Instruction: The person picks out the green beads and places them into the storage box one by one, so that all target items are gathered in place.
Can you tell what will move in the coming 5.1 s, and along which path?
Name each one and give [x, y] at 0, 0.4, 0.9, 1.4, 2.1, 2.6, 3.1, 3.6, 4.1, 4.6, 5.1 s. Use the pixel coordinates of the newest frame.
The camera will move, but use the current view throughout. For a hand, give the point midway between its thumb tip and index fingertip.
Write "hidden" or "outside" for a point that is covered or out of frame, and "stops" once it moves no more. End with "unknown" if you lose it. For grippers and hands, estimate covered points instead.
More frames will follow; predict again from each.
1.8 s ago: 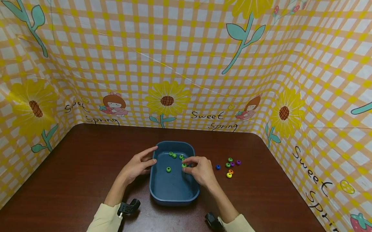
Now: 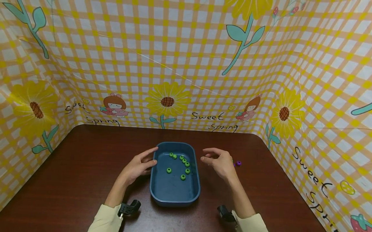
green bead: [228, 166] [228, 166] [228, 166] [228, 166] [228, 165] [228, 167] [228, 167] [228, 163] [224, 158] [214, 155] [202, 157]
right hand: [212, 154] [225, 151] [236, 156] [238, 162] [236, 164] [236, 165] [237, 165] [237, 162] [233, 157] [223, 154] [211, 155]

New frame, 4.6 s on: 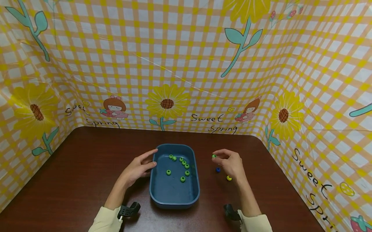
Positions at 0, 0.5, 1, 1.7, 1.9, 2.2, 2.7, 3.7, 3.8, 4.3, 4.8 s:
green bead: [214, 157] [202, 159] [194, 160] [186, 164] [186, 165] [186, 165] [185, 165] [184, 167] [183, 174] stops
right hand: [223, 156] [211, 157] [203, 159] [195, 164] [195, 164] [195, 165] [195, 165] [194, 166] [194, 165] [194, 164] [197, 160]

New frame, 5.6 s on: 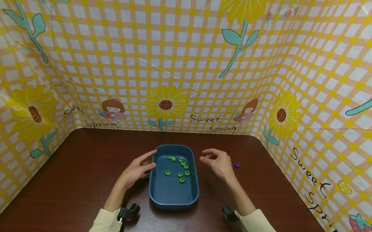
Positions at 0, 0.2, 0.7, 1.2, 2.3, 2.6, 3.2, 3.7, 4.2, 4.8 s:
green bead: [229, 162] [229, 162] [229, 162] [229, 162] [229, 161] [229, 160] [221, 158] [210, 154] [199, 152] [184, 156]
right hand: [211, 154] [220, 153] [238, 154] [239, 157] [237, 161] [237, 160] [230, 157] [219, 153] [208, 151] [193, 156]

